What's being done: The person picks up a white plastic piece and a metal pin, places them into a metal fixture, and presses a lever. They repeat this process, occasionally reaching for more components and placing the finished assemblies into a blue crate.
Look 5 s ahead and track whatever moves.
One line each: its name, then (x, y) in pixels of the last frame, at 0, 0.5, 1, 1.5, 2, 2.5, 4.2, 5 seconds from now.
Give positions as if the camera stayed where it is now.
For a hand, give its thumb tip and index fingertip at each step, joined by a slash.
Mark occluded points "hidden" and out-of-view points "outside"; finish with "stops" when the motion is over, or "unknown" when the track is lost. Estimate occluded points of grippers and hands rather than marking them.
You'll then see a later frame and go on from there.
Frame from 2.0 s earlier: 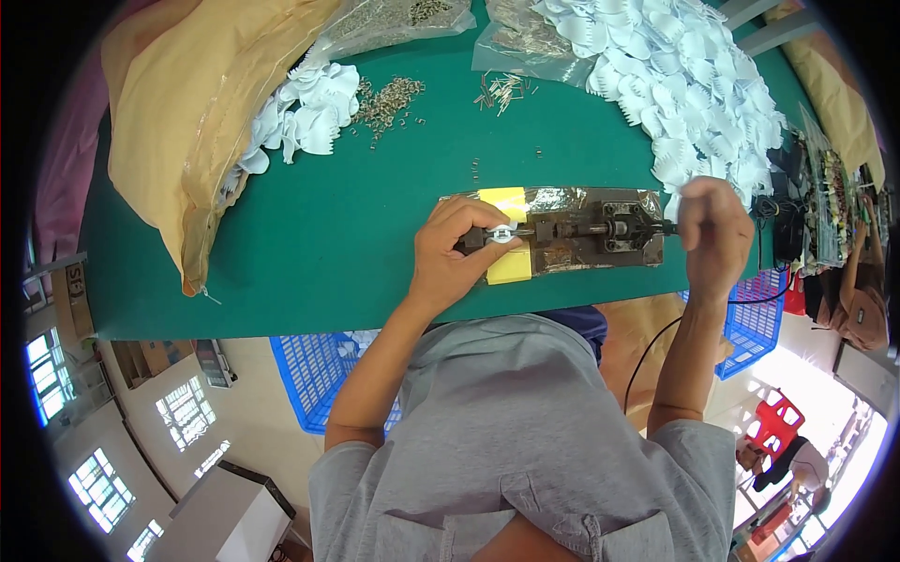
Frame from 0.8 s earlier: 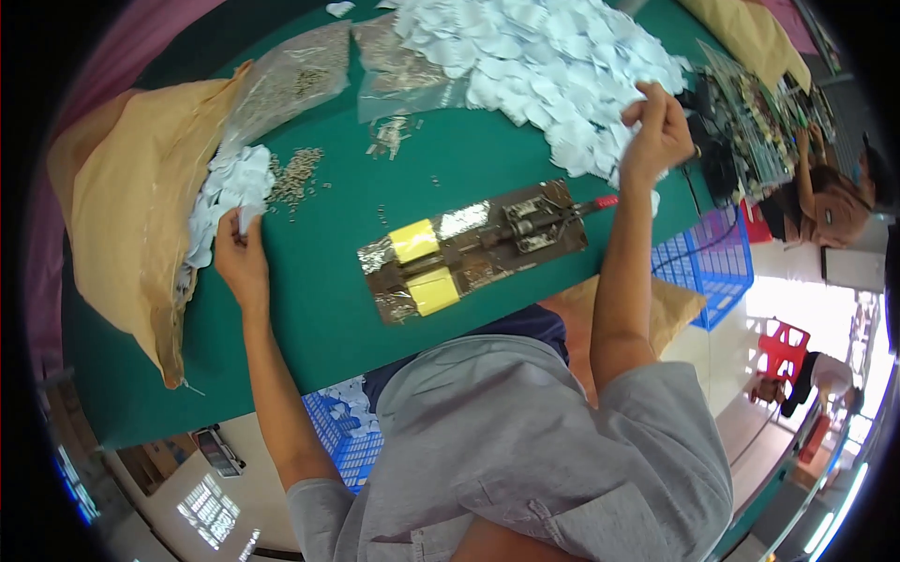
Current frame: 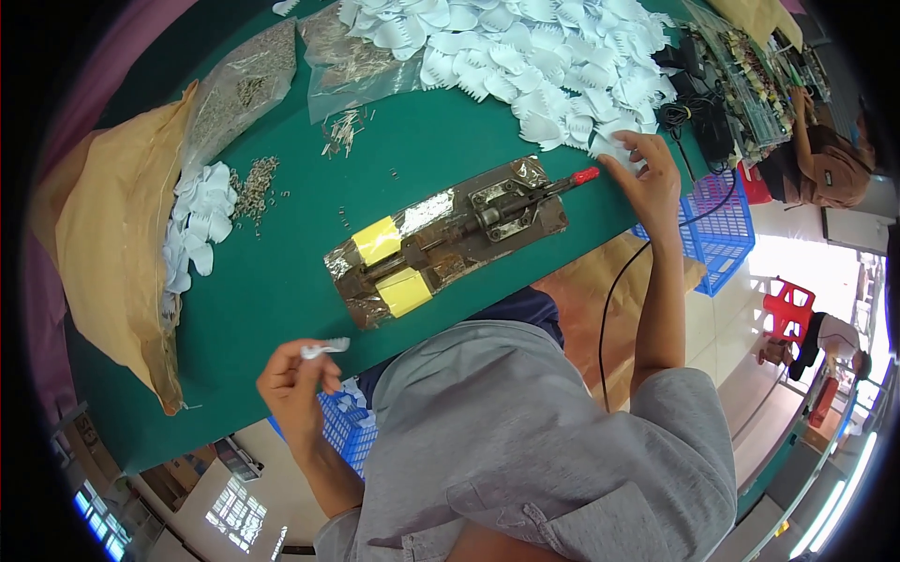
white toothed plastic clip half: (326, 347) (409, 305) (408, 270) (410, 272) (396, 271) (397, 265) stops
white toothed plastic clip half: (615, 149) (638, 126) (384, 245) (386, 250) (378, 261) (388, 255) (394, 255) (397, 254)
left hand: (322, 361)/(320, 346) (400, 316)/(394, 303) (408, 284)/(393, 277) (404, 283)/(394, 278) (395, 280)/(358, 249) (404, 276)/(363, 233) (413, 271)/(389, 253) (407, 270)/(388, 258)
right hand: (607, 155)/(616, 139) (635, 123)/(638, 115) (409, 237)/(378, 226) (409, 250)/(387, 239) (390, 254)/(374, 240) (408, 269)/(376, 246) (398, 261)/(398, 256) (408, 123)/(404, 114)

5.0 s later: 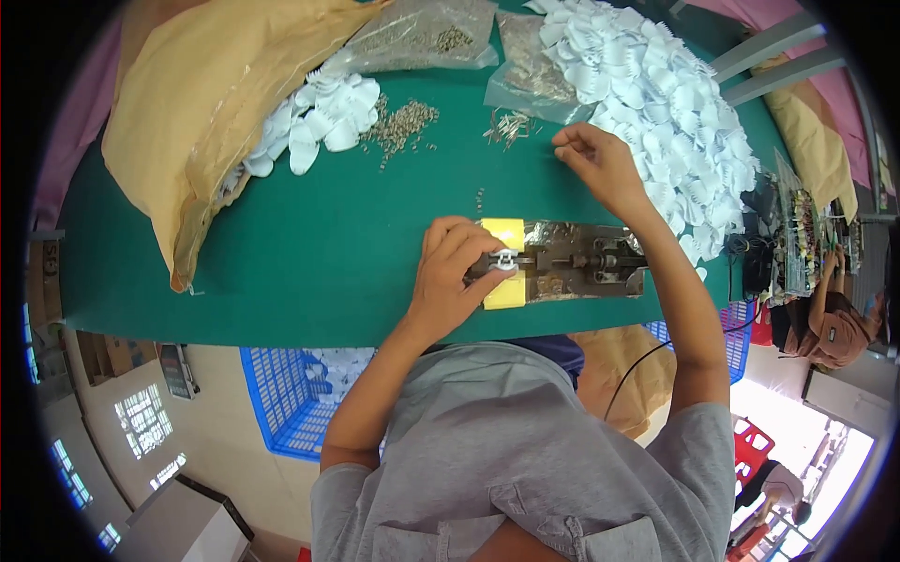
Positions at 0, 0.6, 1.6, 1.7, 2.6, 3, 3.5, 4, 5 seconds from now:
red-handled press lever: (664, 262) (664, 262) (664, 262) (664, 262) (666, 262) (670, 262) (671, 267) (637, 261) (667, 264)
white toothed plastic clip half: (505, 266) (500, 266) (504, 266) (504, 266) (501, 266) (497, 266) (330, 383) hidden hidden
white toothed plastic clip half: (505, 254) (501, 254) (504, 255) (503, 254) (501, 257) (497, 257) (328, 375) hidden hidden
white toothed plastic clip half: hidden hidden hidden hidden hidden hidden hidden (300, 161) (486, 314)
left hand: (503, 272)/(497, 254) (502, 274)/(492, 253) (507, 276)/(499, 252) (509, 276)/(500, 252) (503, 272)/(496, 255) (502, 271)/(494, 257) (348, 390)/(331, 367) (309, 172)/(294, 156) (474, 332)/(482, 314)
right hand: (557, 153)/(554, 143) (535, 170)/(538, 162) (527, 264)/(525, 255) (526, 264)/(523, 254) (676, 256)/(672, 254) (687, 220)/(657, 224) (690, 245)/(675, 242) (625, 238)/(616, 238) (640, 154)/(647, 150)

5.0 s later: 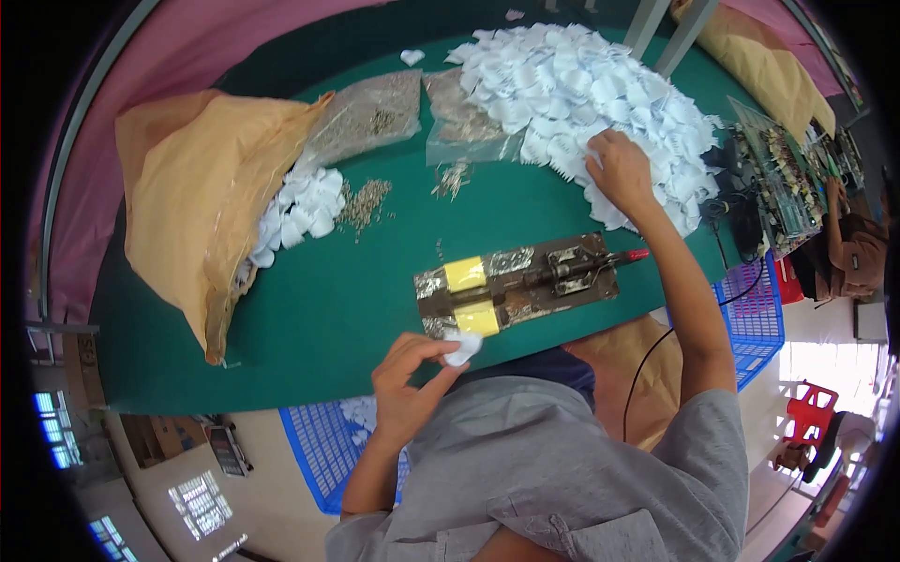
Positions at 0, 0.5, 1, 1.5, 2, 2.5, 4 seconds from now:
white toothed plastic clip half: (461, 346) (473, 313) (472, 303) stops
white toothed plastic clip half: (593, 153) (531, 171) (469, 289) (470, 277) (461, 289) (465, 291) (472, 289)
left hand: (455, 363)/(455, 346) (465, 320)/(466, 310) (464, 315)/(448, 268) (470, 312)/(462, 292) (469, 310)/(435, 261) (473, 314)/(445, 264) (478, 311)/(457, 274)
right hand: (589, 160)/(594, 153) (545, 166)/(540, 157) (479, 284)/(461, 268) (485, 281)/(481, 270) (470, 294)/(470, 291) (481, 303)/(480, 290) (474, 236)/(471, 231)

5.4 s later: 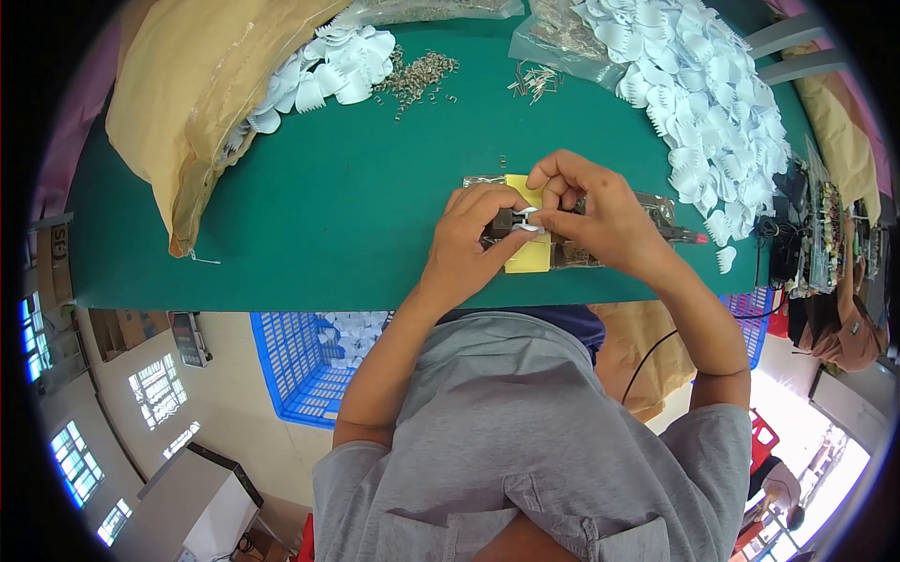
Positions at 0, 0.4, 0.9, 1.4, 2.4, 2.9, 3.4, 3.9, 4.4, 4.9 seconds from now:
red-handled press lever: (697, 239) (697, 239) (697, 239) (697, 239) (718, 244) (731, 245) (728, 246) (711, 245) (698, 245) hidden
white toothed plastic clip half: hidden hidden hidden hidden hidden hidden hidden hidden (332, 91) (380, 260)
thin metal pin: hidden (555, 95) (552, 146) (543, 221) hidden hidden hidden hidden hidden hidden
left hand: (524, 236)/(520, 208) (527, 236)/(520, 213) (529, 237)/(522, 211) (530, 239)/(524, 212) (530, 233)/(525, 219) (532, 233)/(528, 218) (528, 231)/(527, 214) (318, 257)/(303, 235) (348, 90)/(335, 81) (368, 220)/(368, 234)
right hand: (536, 217)/(539, 188) (566, 98)/(565, 91) (559, 185)/(562, 181) (554, 224)/(554, 213) (733, 217)/(717, 233) (762, 210)/(746, 217) (747, 219)/(736, 216) (728, 217)/(717, 211) (727, 219)/(712, 217) (682, 194)/(690, 180)

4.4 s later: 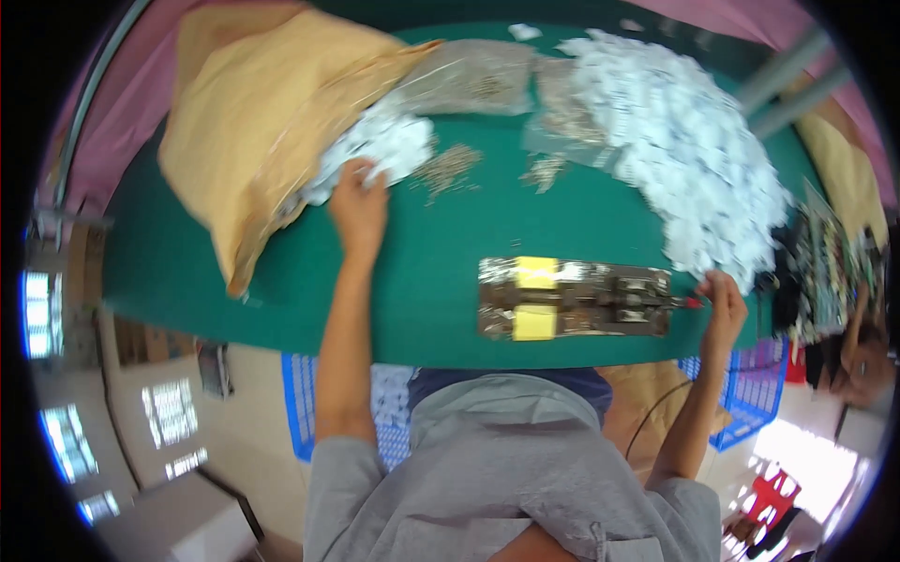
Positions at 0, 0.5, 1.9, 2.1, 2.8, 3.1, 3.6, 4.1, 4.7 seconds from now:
white toothed plastic clip half: (368, 174) (407, 323) (504, 303) (508, 303) (526, 302) stops
white toothed plastic clip half: hidden (679, 251) hidden hidden (522, 279) (521, 282) (523, 288) stops
left hand: (382, 174)/(371, 165) (398, 289)/(398, 301) (499, 306)/(496, 294) (505, 307)/(504, 292) (524, 310)/(510, 252) (527, 310)/(509, 250) (527, 311)/(511, 249) (527, 311)/(516, 261) (520, 309)/(514, 275)
right hand: (718, 274)/(705, 274) (674, 257)/(680, 243) (539, 255)/(544, 248) (542, 261)/(543, 250) (542, 279)/(536, 269) (537, 287)/(534, 270) (537, 290)/(535, 277) stops

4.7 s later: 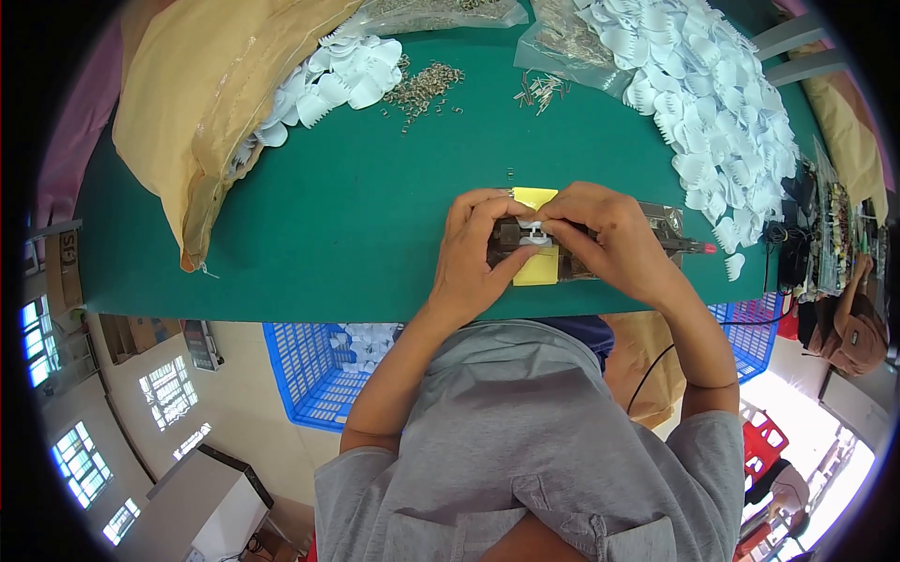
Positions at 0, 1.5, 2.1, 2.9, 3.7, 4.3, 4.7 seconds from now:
white toothed plastic clip half: (536, 240) (537, 240) (533, 240) (517, 239) (531, 238) stops
thin metal pin: hidden hidden hidden hidden (555, 95) (552, 230) (551, 233)
left hand: (523, 249)/(517, 210) (535, 254)/(527, 221) (527, 251)/(525, 219) (522, 244)/(518, 225) (532, 247)/(527, 223) (532, 246)/(530, 222) (540, 248)/(536, 226)
right hand: (552, 227)/(547, 219) (548, 232)/(551, 229) (541, 233)/(550, 212) (691, 167)/(689, 155) (563, 92)/(570, 97) (567, 233)/(559, 212) (563, 244)/(557, 225)

